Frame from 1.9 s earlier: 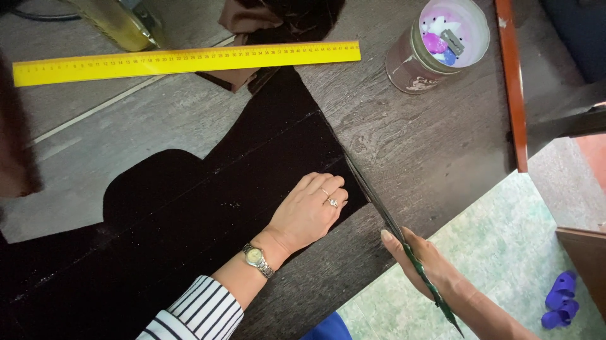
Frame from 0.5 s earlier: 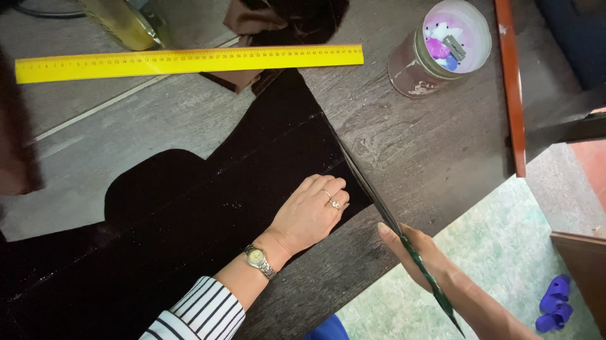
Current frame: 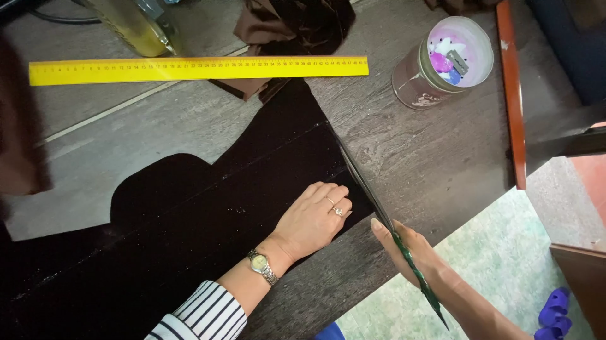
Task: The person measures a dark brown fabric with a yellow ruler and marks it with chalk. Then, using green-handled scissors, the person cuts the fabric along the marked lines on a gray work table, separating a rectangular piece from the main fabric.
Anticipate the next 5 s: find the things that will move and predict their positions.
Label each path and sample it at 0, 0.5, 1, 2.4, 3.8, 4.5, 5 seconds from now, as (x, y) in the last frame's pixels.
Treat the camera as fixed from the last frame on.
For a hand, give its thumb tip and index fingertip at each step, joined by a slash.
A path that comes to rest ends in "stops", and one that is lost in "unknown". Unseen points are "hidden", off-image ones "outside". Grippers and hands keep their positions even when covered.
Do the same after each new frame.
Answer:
green-handled scissors: (386, 222) (384, 218) (382, 213) (458, 182) (395, 75) (400, 74) (383, 87)
round tin of chalk: (444, 62) (444, 62) (444, 62) (490, 11) outside stops
left hand: (350, 208)/(345, 210) (347, 211)/(342, 212) (348, 209)/(343, 211) (477, 33)/(433, 45) (366, 170)/(357, 146) stops
right hand: (374, 221)/(380, 220) (367, 215)/(366, 216) (365, 209)/(364, 227) (463, 193)/(465, 179) (406, 84)/(389, 72) (405, 88)/(424, 66) (391, 96)/(378, 87)

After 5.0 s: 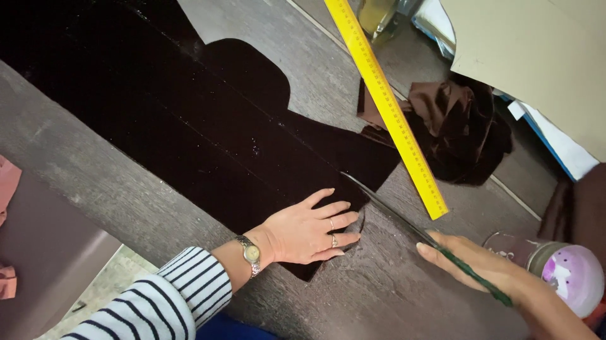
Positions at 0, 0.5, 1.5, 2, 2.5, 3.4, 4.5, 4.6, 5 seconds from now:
green-handled scissors: (426, 238) (430, 242) (398, 216) (397, 213) (378, 197) (361, 182) (338, 168) (339, 168) (322, 151)
left hand: (341, 254)/(359, 236) (341, 255)/(359, 236) (340, 256)/(356, 239) (339, 256)/(357, 237) (340, 256)/(359, 238) (354, 294)/(374, 282) (205, 118)/(174, 59) stops
right hand: (422, 249)/(423, 234) (426, 252)/(420, 246) (390, 225)/(413, 240) (388, 223)/(413, 235) (369, 206)/(391, 222) (350, 190)/(378, 201) (324, 176)/(358, 186) (329, 178)/(358, 194) (310, 159)/(337, 173)

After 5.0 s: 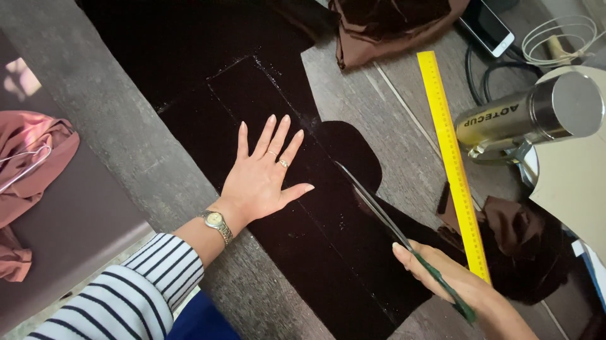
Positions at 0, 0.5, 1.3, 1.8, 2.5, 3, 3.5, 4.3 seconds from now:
green-handled scissors: (404, 242) (400, 236) (381, 210) (370, 203) (353, 179) (347, 166) (342, 159) (324, 133)
left hand: (312, 188)/(302, 131) (311, 186)/(300, 130) (295, 150)/(280, 91) (264, 133)/(256, 76) (263, 131)/(254, 73) (264, 130)/(249, 69) (265, 126)/(248, 66) (265, 126)/(244, 64)
right hand: (393, 248)/(415, 267) (391, 242)/(411, 262) (371, 216)/(394, 237) (355, 207)/(386, 224) (341, 184)/(361, 204) (335, 170)/(357, 191) (325, 162)/(349, 181) (309, 137)/(334, 154)

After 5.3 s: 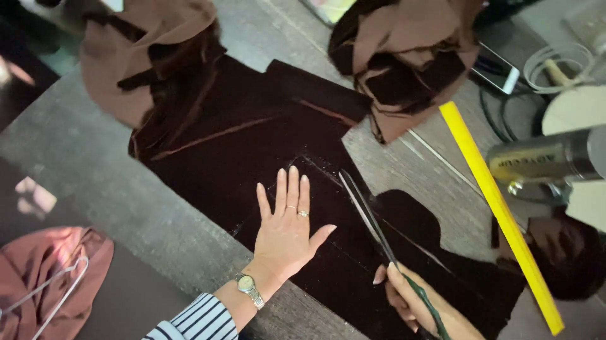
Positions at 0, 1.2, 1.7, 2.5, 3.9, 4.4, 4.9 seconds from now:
green-handled scissors: (389, 255) (314, 213) (363, 235) (420, 260) outside outside outside
chalk-marked dark brown fabric: (317, 203) (293, 190) (303, 211) (321, 222) outside stops
dark brown fabric offcut: (421, 227) (421, 227) (421, 227) (421, 227) (466, 309) outside outside
left hand: (333, 226)/(305, 178) (301, 163)/(301, 129) (337, 170)/(340, 140) (332, 158)/(335, 135) outside outside (466, 315)/(480, 303)
right hand: (390, 266)/(376, 284) (328, 203)/(289, 221) (381, 231)/(337, 246) (429, 252)/(400, 277) outside outside outside

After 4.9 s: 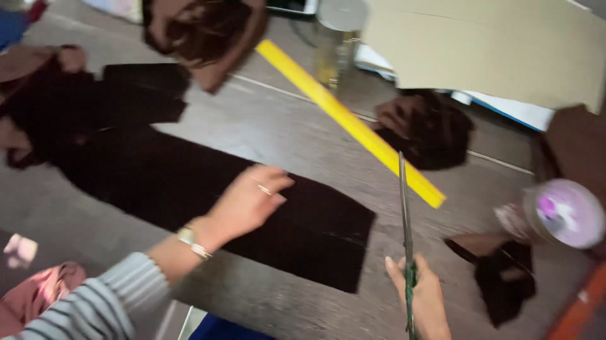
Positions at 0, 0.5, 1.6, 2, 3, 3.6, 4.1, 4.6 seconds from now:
green-handled scissors: (409, 250) (345, 213) (99, 212) (46, 270) (10, 291) (6, 288) (9, 291) (20, 297)
chalk-marked dark brown fabric: (180, 179) (180, 179) (185, 179) (161, 173) hidden (184, 208) (178, 204) (167, 189)
left hand: (283, 197)/(290, 182) (96, 145)/(96, 124) (95, 185)/(92, 166) (62, 225)/(73, 214) unknown
right hand: (388, 260)/(403, 276) (327, 221)/(332, 221) (97, 200)/(90, 221) (48, 265)/(33, 280) (19, 293)/outside (17, 293)/outside (20, 296)/outside (30, 301)/outside

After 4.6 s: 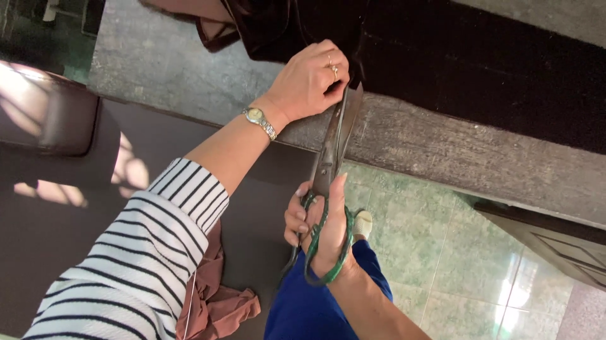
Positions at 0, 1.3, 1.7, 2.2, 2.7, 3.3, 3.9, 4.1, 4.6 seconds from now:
green-handled scissors: (327, 175) (338, 169) (329, 172) (317, 184) (335, 183) (331, 155) (338, 161) (337, 157) (333, 149)
chalk-marked dark brown fabric: (417, 49) (413, 45) (395, 68) (378, 63) (403, 43) (396, 51) (400, 41) stops
left hand: (344, 76)/(341, 84) (349, 73)/(348, 72) (347, 67)/(339, 74) (342, 71)/(338, 79) (334, 70)/(329, 87) (338, 76)/(331, 85) (337, 83)/(330, 90) stops
right hand: (346, 177)/(300, 197) (359, 170)/(312, 189) (340, 169)/(311, 195) (327, 182)/(300, 206) (342, 185)/(315, 206) (344, 148)/(312, 174) (353, 159)/(318, 183) (350, 152)/(316, 176) (339, 149)/(310, 176)

